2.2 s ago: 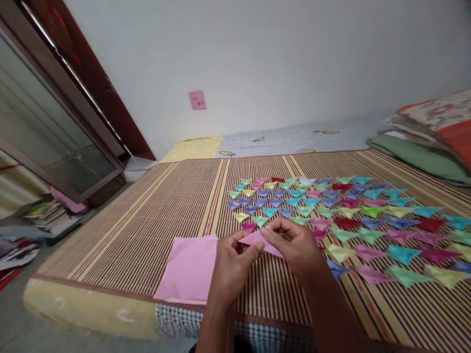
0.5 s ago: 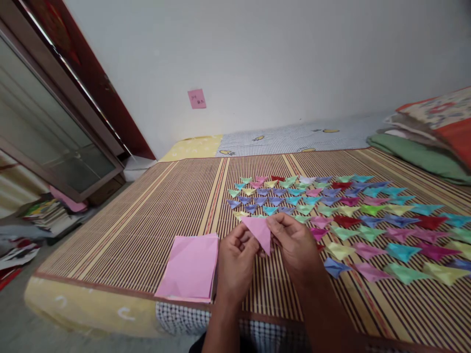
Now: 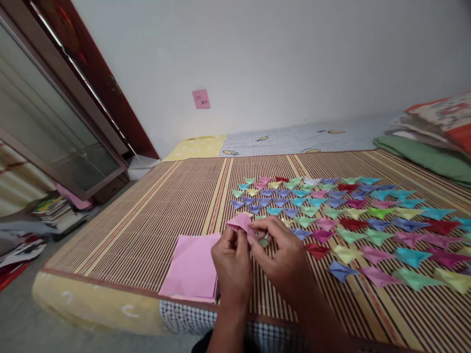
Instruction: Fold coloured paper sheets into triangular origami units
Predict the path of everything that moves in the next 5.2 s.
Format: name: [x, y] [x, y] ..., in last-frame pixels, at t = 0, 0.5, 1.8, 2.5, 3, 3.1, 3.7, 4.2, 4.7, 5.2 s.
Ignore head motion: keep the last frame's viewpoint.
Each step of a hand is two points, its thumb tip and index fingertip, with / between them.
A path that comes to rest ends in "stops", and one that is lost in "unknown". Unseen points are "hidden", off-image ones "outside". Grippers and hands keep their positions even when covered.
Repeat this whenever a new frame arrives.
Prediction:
folded pink origami paper: [242, 224] [245, 223] [267, 234] [258, 232] [262, 232] [261, 233] [265, 245] [269, 240] [254, 241] [250, 243]
left hand: [243, 229]/[248, 241] [250, 226]/[255, 237] [257, 236]/[265, 215] [249, 241]/[267, 241] [255, 224]/[265, 228] [256, 224]/[263, 228] [267, 236]/[269, 251] [277, 253]/[269, 260] [255, 236]/[253, 245] [254, 235]/[250, 243]
right hand: [255, 235]/[250, 231] [260, 229]/[252, 232] [264, 227]/[264, 225] [262, 227]/[259, 224] [265, 223]/[264, 225] [263, 223]/[261, 227] [262, 229]/[262, 236] [270, 223]/[272, 233] [257, 227]/[260, 240] [254, 229]/[264, 247]

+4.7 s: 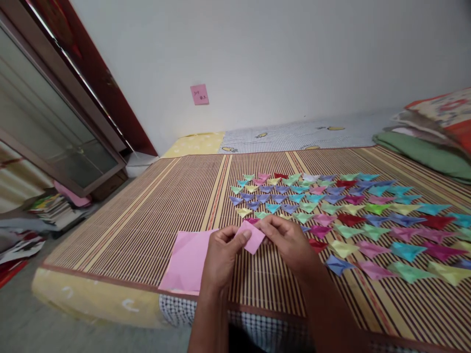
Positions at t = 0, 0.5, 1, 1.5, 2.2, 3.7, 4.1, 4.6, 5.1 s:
folded pink origami paper: [252, 236] [249, 238] [240, 232] [242, 235] [254, 240] [240, 236] stops
left hand: [253, 231]/[251, 240] [252, 231]/[248, 238] [241, 224]/[237, 236] [241, 227]/[242, 235] [249, 230]/[246, 232] [236, 228]/[239, 232] [237, 227]/[233, 231] [234, 226]/[238, 223] [234, 225]/[235, 225]
right hand: [256, 222]/[258, 235] [253, 224]/[262, 242] [239, 242]/[243, 252] [250, 231]/[246, 223] [252, 223]/[256, 232] [247, 231]/[247, 232] [246, 228]/[251, 236] stops

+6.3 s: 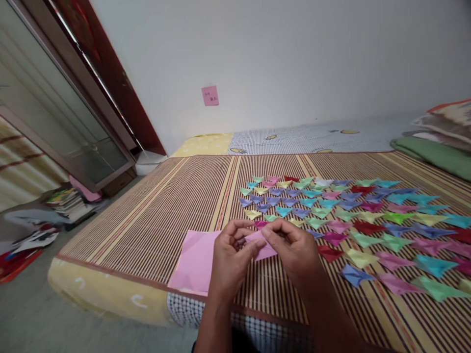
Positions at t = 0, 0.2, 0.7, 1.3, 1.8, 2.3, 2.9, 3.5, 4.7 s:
folded pink origami paper: [261, 245] [264, 244] [264, 251] [256, 242] [265, 247] [264, 238] [255, 223] [256, 228] [257, 226]
left hand: [264, 238]/[255, 229] [269, 240]/[261, 245] [271, 243]/[262, 253] [257, 235]/[251, 246] [263, 240]/[263, 247] [264, 241]/[257, 245] [262, 234]/[256, 236] [255, 229]/[251, 234] [249, 230]/[250, 235]
right hand: [262, 229]/[264, 239] [264, 228]/[267, 238] [261, 233]/[264, 243] [259, 234]/[262, 246] [264, 231]/[269, 242] [260, 233]/[261, 232] [259, 229]/[258, 232] stops

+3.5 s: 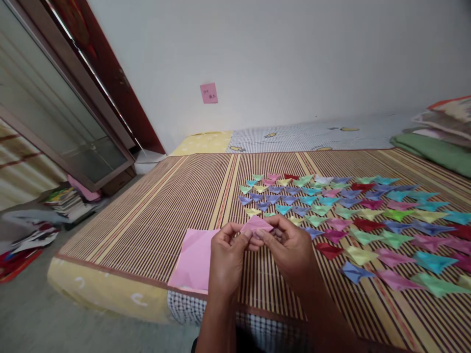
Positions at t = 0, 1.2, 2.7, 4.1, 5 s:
folded pink origami paper: [256, 227] [257, 224] [256, 226] [263, 236] [262, 238]
left hand: [255, 227]/[251, 232] [249, 228]/[250, 233] [251, 228]/[253, 220] [264, 231]/[256, 224] [260, 234]/[256, 243]
right hand: [258, 228]/[259, 230] [261, 228]/[260, 227] [263, 226]/[267, 236] [266, 224]/[266, 233] [267, 219]/[263, 235]

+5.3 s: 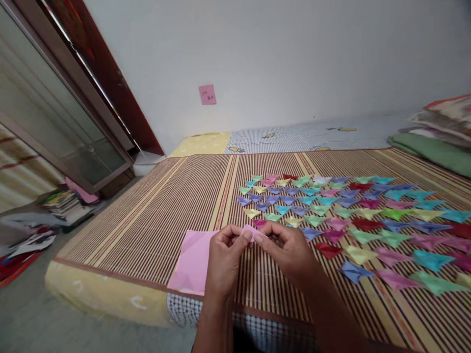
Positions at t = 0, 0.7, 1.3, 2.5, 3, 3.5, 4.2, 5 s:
left hand: [251, 230]/[248, 240] [258, 233]/[261, 238] [256, 230]/[265, 235] [255, 230]/[252, 237] [253, 227]/[250, 235] [250, 227]/[247, 233] [251, 228]/[249, 234] [259, 227]/[255, 213]
right hand: [255, 235]/[261, 246] [267, 231]/[266, 240] [263, 229]/[257, 235] [263, 224]/[263, 238] [264, 224]/[267, 246] [258, 232]/[262, 249] [258, 231]/[259, 237] [267, 228]/[263, 234]

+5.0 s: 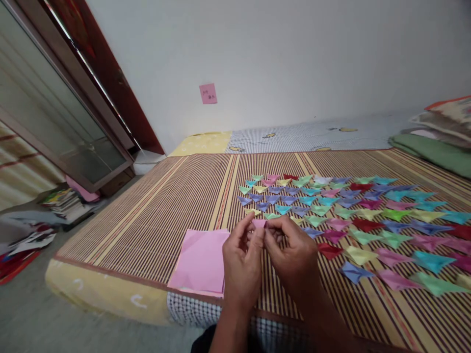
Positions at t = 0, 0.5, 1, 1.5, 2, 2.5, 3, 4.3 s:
folded pink origami paper: [258, 227] [255, 231] [255, 230] [257, 227] [257, 235] [255, 241] [263, 232] [257, 235]
left hand: [259, 226]/[256, 213] [252, 231]/[259, 216] [257, 229]/[254, 216] [263, 230]/[259, 230] [251, 225]/[254, 232] [253, 230]/[254, 238] [258, 229]/[259, 233] [255, 236]/[253, 237]
right hand: [268, 228]/[264, 233] [263, 231]/[256, 230] [264, 228]/[259, 226] [264, 224]/[265, 230] [258, 227]/[260, 234] [257, 230]/[256, 237] [264, 223]/[265, 224] [260, 236]/[261, 240]

